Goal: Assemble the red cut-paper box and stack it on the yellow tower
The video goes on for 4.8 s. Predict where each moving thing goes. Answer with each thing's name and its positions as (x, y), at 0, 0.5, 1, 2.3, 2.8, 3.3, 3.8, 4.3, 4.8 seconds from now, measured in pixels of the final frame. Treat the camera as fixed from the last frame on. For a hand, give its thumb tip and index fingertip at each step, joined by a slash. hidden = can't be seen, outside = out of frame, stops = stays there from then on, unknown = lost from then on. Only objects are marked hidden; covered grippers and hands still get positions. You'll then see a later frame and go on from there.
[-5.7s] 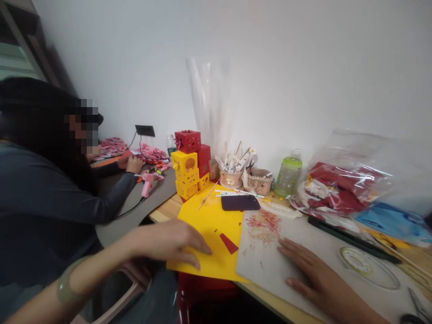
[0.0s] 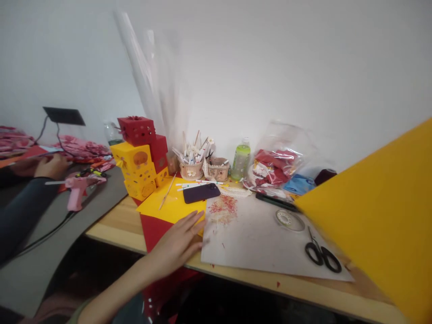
yellow paper sheet: hidden hidden (245, 185) (313, 117) (249, 238) (243, 217) (244, 215) (253, 218) (255, 222)
left hand: (203, 247)/(209, 225) (185, 243)/(194, 236) (181, 237)/(190, 231) (174, 233)/(182, 228) (213, 259)/(221, 235) (236, 291)/(237, 247) (231, 292)/(227, 243) (236, 283)/(231, 253) (225, 260)/(229, 252)

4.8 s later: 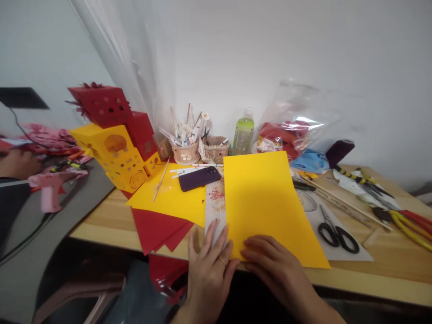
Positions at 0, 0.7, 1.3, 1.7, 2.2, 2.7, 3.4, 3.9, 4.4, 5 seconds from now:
yellow paper sheet: (265, 209) (257, 205) (259, 206) (258, 205) (258, 204) (258, 201) (257, 201) (257, 200) (255, 201) (252, 188)
left hand: (232, 254)/(235, 244) (226, 250)/(230, 257) (225, 242)/(228, 247) (223, 240)/(227, 249) (220, 241)/(223, 245) (225, 265)/(232, 250) (223, 265)/(230, 250) (232, 267)/(232, 251) (240, 269)/(233, 249) (245, 272)/(227, 227)
right hand: (250, 260)/(241, 254) (245, 254)/(240, 253) (241, 247)/(239, 251) (240, 244)/(241, 251) (237, 242)/(241, 248) (238, 242)/(241, 247) (237, 241)/(242, 246) (239, 241)/(239, 247) (237, 243)/(242, 250) (233, 225)/(235, 229)

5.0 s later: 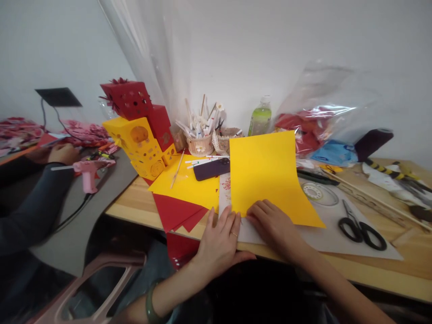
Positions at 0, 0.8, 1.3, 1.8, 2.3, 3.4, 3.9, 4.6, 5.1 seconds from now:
left hand: (258, 257)/(241, 215) (261, 258)/(242, 216) (262, 257)/(243, 215) (262, 252)/(246, 216) (264, 264)/(248, 213) (285, 266)/(255, 216) (284, 271)/(266, 217) (282, 265)/(267, 221) (286, 226)/(282, 225)
right hand: (247, 214)/(249, 218) (252, 212)/(253, 216) (251, 211)/(257, 219) (256, 212)/(255, 217) (262, 215)/(262, 220) (278, 219)/(278, 225) (277, 215)/(280, 221) (297, 225)/(292, 228) (294, 223)/(292, 229)

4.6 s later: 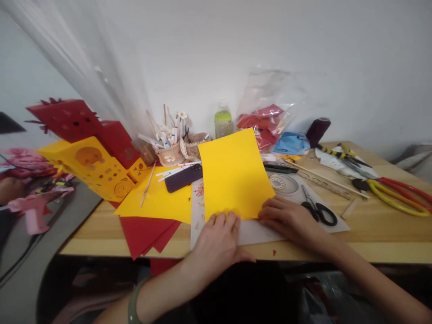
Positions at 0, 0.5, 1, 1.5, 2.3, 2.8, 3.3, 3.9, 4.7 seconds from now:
left hand: (254, 261)/(238, 220) (255, 221)/(252, 221) (253, 219)/(252, 221) (251, 218)/(251, 218) (263, 215)/(249, 220) (258, 217)/(255, 217) (236, 218)/(242, 217) (229, 215)/(233, 219) (230, 224)/(227, 225)
right hand: (263, 218)/(260, 221) (260, 217)/(261, 222) (270, 215)/(269, 219) (273, 212)/(272, 217) (284, 203)/(282, 212) (273, 212)/(273, 218) (253, 216)/(255, 219) (241, 215)/(243, 218) (240, 217)/(245, 219)

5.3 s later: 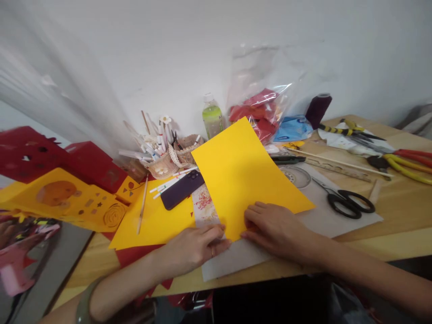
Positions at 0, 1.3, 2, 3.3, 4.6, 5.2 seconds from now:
left hand: (227, 246)/(224, 243) (220, 249)/(231, 239) (217, 246)/(232, 239) (275, 225)/(269, 224) (279, 222)/(270, 224) (288, 218)/(274, 222)
right hand: (244, 230)/(251, 230) (245, 228)/(251, 229) (263, 218)/(272, 221) (283, 213)/(286, 218) (308, 232)/(283, 222) (307, 212)/(300, 215)

